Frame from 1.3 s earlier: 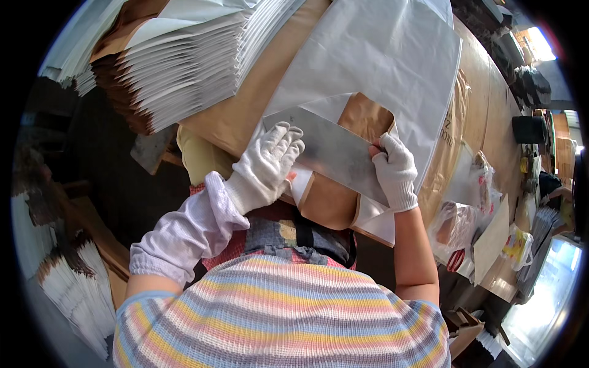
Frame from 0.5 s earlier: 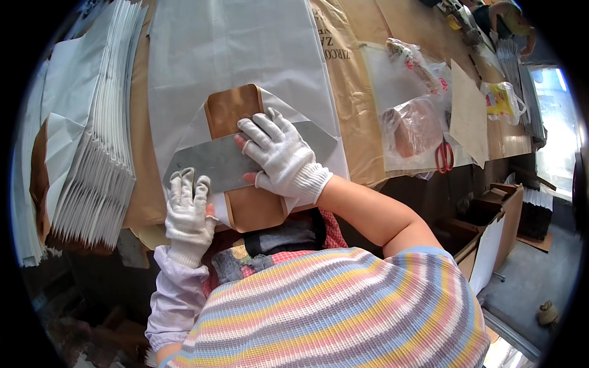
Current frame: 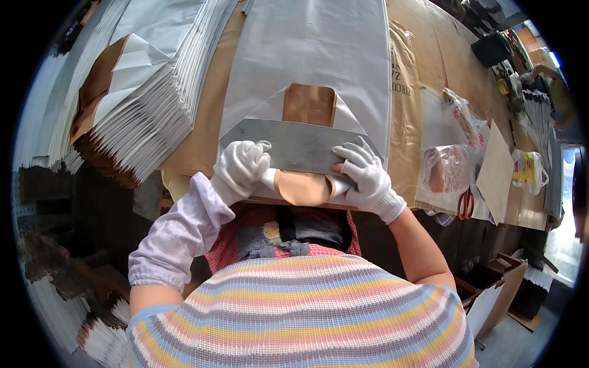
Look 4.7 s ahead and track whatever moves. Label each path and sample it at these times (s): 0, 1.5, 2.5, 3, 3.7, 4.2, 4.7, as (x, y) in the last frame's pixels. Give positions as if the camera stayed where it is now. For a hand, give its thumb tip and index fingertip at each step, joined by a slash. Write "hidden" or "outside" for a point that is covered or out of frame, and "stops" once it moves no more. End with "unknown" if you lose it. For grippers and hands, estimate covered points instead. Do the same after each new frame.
flat metal template plate: (300, 147) (298, 147) (360, 78) stops
white paper sack with brown lining: (311, 78) (318, 60) (312, 57) (310, 51) (299, 47) (209, 12) (126, 62)
left hand: (258, 167)/(261, 163) (252, 154)/(239, 131) (230, 152)/(226, 133) (227, 156)/(224, 142) (231, 156)/(230, 146) (129, 32)/(139, 25) (71, 145)/(67, 143)
right hand: (349, 176)/(345, 168) (342, 154)/(358, 134) (371, 28)/(388, 36) (366, 23)/(366, 21) (368, 108)/(371, 93) (315, 102)/(307, 97) (175, 107)/(170, 96)

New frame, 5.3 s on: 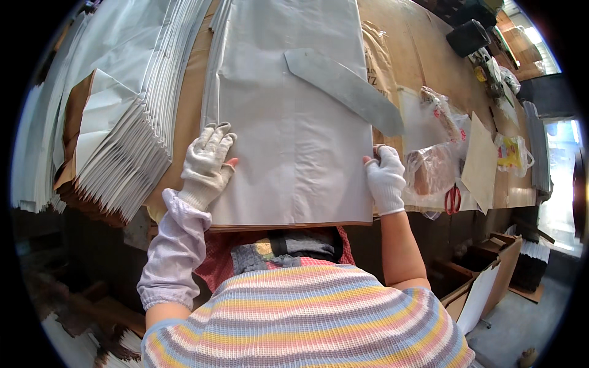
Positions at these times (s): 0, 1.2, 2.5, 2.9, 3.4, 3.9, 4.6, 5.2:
white paper sack with brown lining: (293, 97) (286, 89) (284, 97) (287, 93) (286, 88) (288, 90) (300, 101) (296, 109)
left hand: (226, 160)/(232, 136) (212, 145)/(209, 157) (215, 156)/(199, 123) (280, 164)/(289, 123) (272, 123)/(257, 84) (258, 174)/(260, 122) (262, 136)/(277, 127) (318, 196)/(332, 178)
right hand: (369, 157)/(374, 149) (365, 150)/(365, 146) (316, 156)/(318, 120) (290, 156)/(286, 122) (349, 157)/(354, 128) (307, 189)/(317, 146) (369, 212)/(371, 165) (398, 157)/(358, 137)

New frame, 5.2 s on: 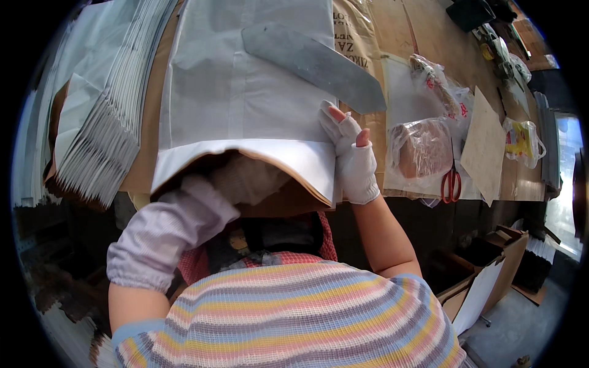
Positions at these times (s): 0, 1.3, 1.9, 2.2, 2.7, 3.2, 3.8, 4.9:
flat metal template plate: (315, 63) (315, 63) (315, 63) (315, 63) (315, 63) (312, 57) (232, 142) (244, 143)
white paper sack with brown lining: (248, 83) (241, 81) (238, 73) (233, 69) (249, 71) (244, 69) (235, 60) (249, 66)
left hand: (283, 176)/(298, 156) (153, 150)/(175, 122) (170, 158)/(180, 128) (190, 163)/(184, 125) (215, 158)/(199, 118) (239, 147)/(226, 97) (207, 185)/(199, 154) (203, 186)/(207, 156)
right hand: (371, 129)/(328, 109) (260, 135)/(271, 96) (222, 167)/(214, 149) (217, 168)/(208, 150) (226, 106)/(223, 87) (346, 63)/(360, 57) (282, 116)/(277, 113) (276, 148)/(265, 137)

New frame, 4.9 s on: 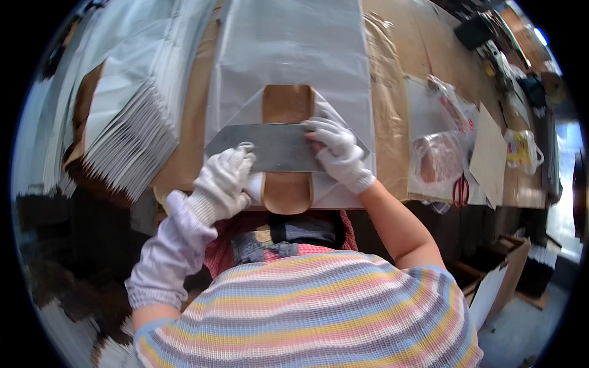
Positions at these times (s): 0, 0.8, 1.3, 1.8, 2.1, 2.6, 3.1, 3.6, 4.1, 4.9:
flat metal template plate: (285, 148) (287, 127) (284, 149) (294, 99) (341, 75) stops
white paper sack with brown lining: (290, 78) (289, 71) (285, 72) (288, 70) (281, 58) (111, 64) (129, 57) stops
white paper sack with brown lining: hidden hidden hidden hidden hidden (270, 64) (270, 64) (289, 87) (286, 83) (285, 77)
left hand: (241, 188)/(248, 159) (250, 134)/(239, 105) (275, 169)/(286, 128) (215, 150)/(210, 143) (207, 137)/(210, 131) (65, 121)/(65, 122) (74, 176)/(63, 166) (227, 148)/(226, 125) (197, 150)/(210, 132) (214, 128)/(210, 140)
right hand: (315, 154)/(306, 143) (318, 140)/(336, 118) (305, 171)/(298, 138) (341, 107)/(352, 94) (353, 148)/(353, 130) (151, 72)/(148, 61) (303, 159)/(305, 128) (361, 144)/(373, 137) (358, 152)/(362, 153) (366, 137)/(371, 132)

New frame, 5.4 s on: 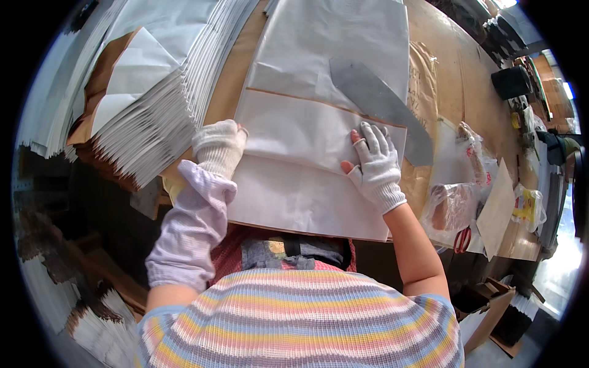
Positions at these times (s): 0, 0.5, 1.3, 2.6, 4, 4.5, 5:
white paper sack with brown lining: (327, 92) (325, 98) (332, 84) (327, 102) (313, 96) (318, 89) (322, 100)
left hand: (248, 125)/(236, 126) (265, 156)/(258, 109) (286, 160)/(289, 108) (320, 176)/(317, 155) (199, 151)/(232, 130) (269, 174)/(259, 133) (275, 179)/(265, 135)
right hand: (344, 165)/(355, 132) (363, 172)/(382, 136) (323, 177)/(338, 144) (353, 189)/(370, 155) (271, 161)/(252, 161) (294, 168)/(289, 149) (331, 124)/(333, 101)

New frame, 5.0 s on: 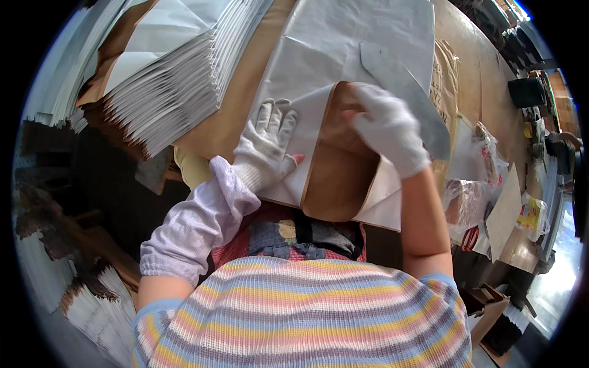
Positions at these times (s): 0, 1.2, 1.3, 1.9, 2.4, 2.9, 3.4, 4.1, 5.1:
flat metal template plate: (410, 90) (325, 145) (323, 145) (338, 153) (333, 149) (342, 127) (336, 149) (332, 147) (393, 75)
white paper sack with brown lining: (350, 83) (342, 66) (340, 66) (368, 82) (358, 77) (359, 77) (355, 77) (359, 68) outside
left hand: (295, 157)/(290, 110) (285, 177)/(291, 142) (284, 177)/(290, 143) (274, 171)/(290, 144) (290, 156)/(291, 154) (308, 127)/(302, 85) (316, 171)/(342, 132) (262, 132)/(256, 122) (87, 25)/(92, 23)
right hand: (361, 106)/(363, 84) (373, 139)/(373, 133) (372, 139)/(371, 133) (327, 170)/(340, 132) (378, 186)/(373, 178) (373, 154)/(397, 130) (350, 183)/(354, 149) (383, 145)/(398, 138) (257, 11)/outside

